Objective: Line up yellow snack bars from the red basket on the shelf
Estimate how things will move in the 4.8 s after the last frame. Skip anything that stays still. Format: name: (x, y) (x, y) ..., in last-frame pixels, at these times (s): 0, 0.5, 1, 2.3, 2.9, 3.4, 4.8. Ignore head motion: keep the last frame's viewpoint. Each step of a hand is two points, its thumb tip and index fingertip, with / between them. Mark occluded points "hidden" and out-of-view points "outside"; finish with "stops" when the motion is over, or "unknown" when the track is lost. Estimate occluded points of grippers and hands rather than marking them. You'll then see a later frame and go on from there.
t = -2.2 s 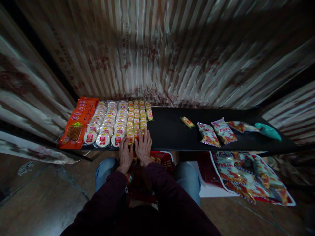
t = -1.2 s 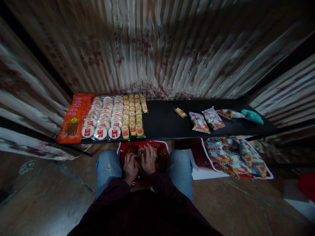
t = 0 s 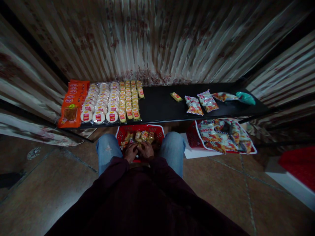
yellow snack bar with red label: hidden (139, 149) (136, 149) (139, 143) (140, 139) (143, 137) (143, 134)
left hand: (136, 149)/(138, 145) (139, 150)/(139, 146) (136, 146)/(136, 143) (134, 143)/(134, 140) (138, 135)/(136, 135) (141, 133)/(139, 134) (143, 134)/(143, 134)
right hand: (139, 147)/(140, 143) (143, 147)/(142, 145) (140, 145)/(139, 144) (142, 143)/(143, 142) (145, 140)/(144, 142) (147, 138)/(147, 137) (148, 139)/(146, 134)

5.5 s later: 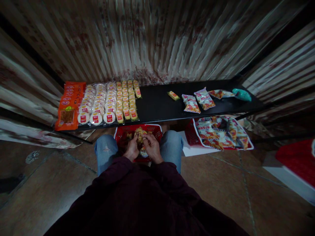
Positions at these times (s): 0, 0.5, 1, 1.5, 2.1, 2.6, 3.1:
yellow snack bar with red label: (140, 136) (143, 132) (148, 131) (146, 124) (146, 111) (144, 102) (141, 96)
left hand: (138, 135)/(141, 135) (140, 135)/(142, 134) (146, 140)/(146, 130) (145, 134)/(144, 126) (146, 121)/(145, 113) (146, 111)/(145, 105) (145, 102)/(145, 99)
right hand: (144, 139)/(141, 137) (145, 139)/(145, 134) (147, 136)/(146, 133) (148, 128)/(148, 123) (147, 115)/(146, 111) (145, 108)/(145, 104) (144, 102)/(143, 97)

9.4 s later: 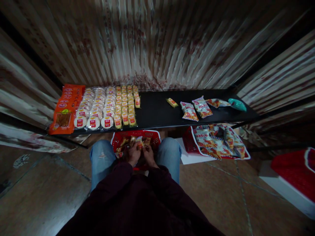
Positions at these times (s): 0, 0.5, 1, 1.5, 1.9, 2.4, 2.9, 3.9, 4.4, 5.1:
yellow snack bar with red label: (139, 146) (140, 141) (140, 140) (140, 140) (140, 139) (139, 139) (139, 140) (141, 139) stops
left hand: (139, 148)/(140, 142) (138, 146)/(138, 138) (137, 146)/(137, 136) (136, 145)/(137, 139) (139, 142)/(139, 139) (139, 141)/(138, 137) (140, 142)/(139, 140) (142, 143)/(140, 141) (141, 144)/(140, 140) (142, 144)/(142, 138)
right hand: (143, 147)/(144, 145) (142, 147)/(142, 143) (143, 146)/(143, 139) (144, 144)/(142, 138) (143, 144)/(142, 139) (144, 144)/(143, 138) (145, 145)/(143, 140) (144, 143)/(144, 138) (147, 144)/(143, 139) (144, 142)/(145, 137)

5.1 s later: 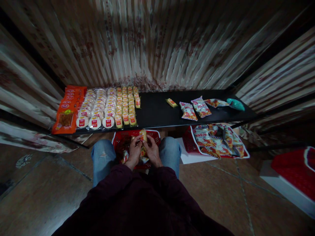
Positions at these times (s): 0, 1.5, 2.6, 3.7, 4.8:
yellow snack bar with red label: (143, 136) (145, 120) (141, 107) stops
left hand: (143, 143)/(142, 137) (143, 128)/(144, 123) (144, 112)/(143, 109) stops
right hand: (144, 141)/(145, 136) (147, 123)/(146, 119) (143, 112)/(142, 108) (142, 112)/(142, 107) (145, 106)/(144, 105)

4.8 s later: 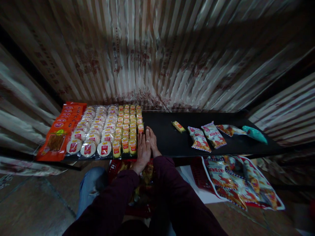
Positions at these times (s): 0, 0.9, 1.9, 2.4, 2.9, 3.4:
left hand: (147, 141)/(147, 134) (142, 183)/(145, 177) (132, 191)/(130, 176) (131, 186)/(130, 173) unknown
right hand: (147, 130)/(146, 127) (143, 172)/(138, 169) (135, 180)/(135, 172) (133, 182)/(133, 174) (136, 185)/(133, 178) (140, 188)/(136, 175)

